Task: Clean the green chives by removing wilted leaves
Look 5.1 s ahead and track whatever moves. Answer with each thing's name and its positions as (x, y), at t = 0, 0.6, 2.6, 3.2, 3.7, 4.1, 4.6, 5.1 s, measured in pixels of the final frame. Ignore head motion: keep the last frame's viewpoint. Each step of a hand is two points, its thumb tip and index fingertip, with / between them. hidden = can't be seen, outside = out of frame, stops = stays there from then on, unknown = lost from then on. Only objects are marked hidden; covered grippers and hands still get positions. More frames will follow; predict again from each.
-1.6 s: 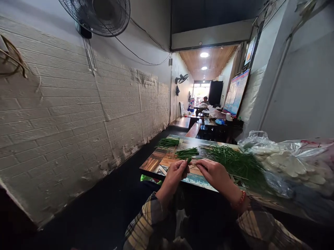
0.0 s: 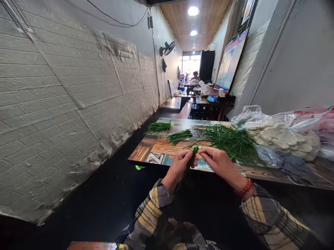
bunch of chives on a bamboo skewer: (193, 154) (190, 152) hidden (200, 151) (197, 153) stops
handful of loose green chives: hidden hidden (244, 123) (242, 108) (227, 108) (201, 126) (206, 118) (187, 130)
left hand: (194, 151)/(198, 159) (191, 151)/(192, 156) (244, 126)/(246, 127) (242, 106)/(242, 105) (225, 106)/(224, 106) (200, 122)/(196, 123) (203, 117)/(207, 116) (189, 128)/(190, 126)
right hand: (202, 155)/(199, 157) (193, 155)/(190, 150) (204, 143)/(203, 144) (205, 143)/(204, 145) (205, 143)/(204, 146) stops

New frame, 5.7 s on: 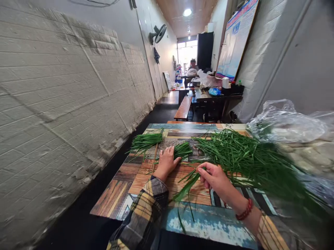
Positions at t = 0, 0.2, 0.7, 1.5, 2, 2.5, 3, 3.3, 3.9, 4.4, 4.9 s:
bunch of chives on a bamboo skewer: (188, 185) (187, 164) (184, 178) (191, 169) (191, 172) (190, 174) stops
left hand: (178, 158)/(174, 147) (180, 160)/(178, 150) (181, 163)/(185, 153) (191, 159)/(192, 161) (192, 157)/(192, 158) (192, 156)/(192, 158) (191, 157)/(192, 159) (191, 157)/(192, 159) (190, 158)/(192, 160) (192, 160)/(195, 162) (186, 156)/(189, 158)
right hand: (196, 168)/(197, 171) (200, 151)/(199, 155) (192, 163)/(193, 166) (196, 158)/(196, 160) (198, 161)/(194, 158) (197, 163)/(194, 159) (196, 164)/(192, 159) (196, 164)/(192, 160) (196, 165)/(192, 160) (196, 163)/(194, 155) (195, 164)/(195, 163)

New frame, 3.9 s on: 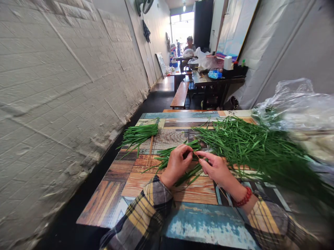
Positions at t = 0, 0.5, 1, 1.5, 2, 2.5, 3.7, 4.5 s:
left hand: (191, 153)/(193, 155) (194, 155)/(197, 157) (186, 151)/(189, 152) (187, 155)/(189, 157) (186, 151)/(188, 150) (192, 151)/(190, 154) (193, 153)/(192, 152) (191, 152)/(192, 151)

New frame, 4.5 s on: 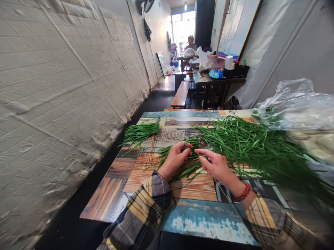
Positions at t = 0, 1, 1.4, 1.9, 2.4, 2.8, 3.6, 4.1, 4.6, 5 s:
bunch of chives on a bamboo skewer: (190, 169) (189, 172) (191, 172) (191, 171) (191, 171) (191, 171) (191, 172) (191, 171) (191, 174) (196, 176)
left hand: (192, 150)/(193, 149) (195, 157)/(197, 164) (198, 160)/(201, 161) (195, 153)/(193, 155) (194, 150)/(196, 156) (194, 150)/(196, 151) (192, 151)/(197, 151) (192, 151)/(194, 152) (193, 153)/(197, 153) (198, 160)/(206, 160)
right hand: (199, 157)/(194, 151) (198, 160)/(193, 152) (200, 156)/(195, 152) (202, 154)/(198, 150) (200, 156)/(194, 152) (199, 156)/(194, 152) (200, 156)/(196, 151) (200, 156)/(198, 145) (201, 157)/(199, 147) (206, 163)/(208, 157)

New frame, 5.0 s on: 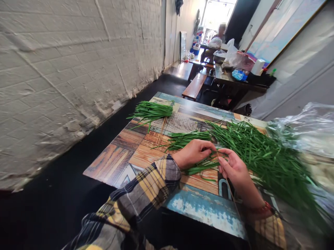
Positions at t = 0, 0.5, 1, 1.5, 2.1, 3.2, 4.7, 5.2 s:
left hand: (210, 152)/(217, 154) (206, 149)/(207, 150) (205, 145)/(207, 148) (209, 147)/(211, 151) (208, 148)/(212, 151) (206, 146)/(209, 148) (202, 148)/(201, 150) (204, 145)/(207, 145)
right hand: (218, 157)/(219, 153) (221, 160)/(219, 157) (217, 157)/(214, 153) (215, 157)/(211, 151) (216, 157)/(212, 150) (217, 158)/(215, 154) stops

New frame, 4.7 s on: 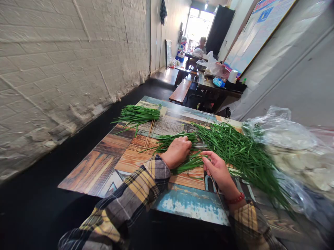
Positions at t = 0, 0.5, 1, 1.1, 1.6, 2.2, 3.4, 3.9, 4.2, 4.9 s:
left hand: (189, 149)/(189, 151) (191, 146)/(194, 146) (195, 146)/(195, 149) (196, 145)/(195, 150) (195, 147)/(196, 149) (197, 148)/(198, 151) (197, 149)/(199, 152) (194, 149)/(195, 151) (191, 156)/(193, 156) (197, 150)/(197, 153)
right hand: (202, 157)/(201, 155) (203, 156)/(200, 153) (203, 156)/(199, 152) (203, 156)/(199, 152) (203, 156)/(199, 151) (203, 156)/(199, 150) (202, 157)/(201, 145) (203, 156)/(202, 155) (202, 158)/(201, 156) (202, 158)/(199, 153)

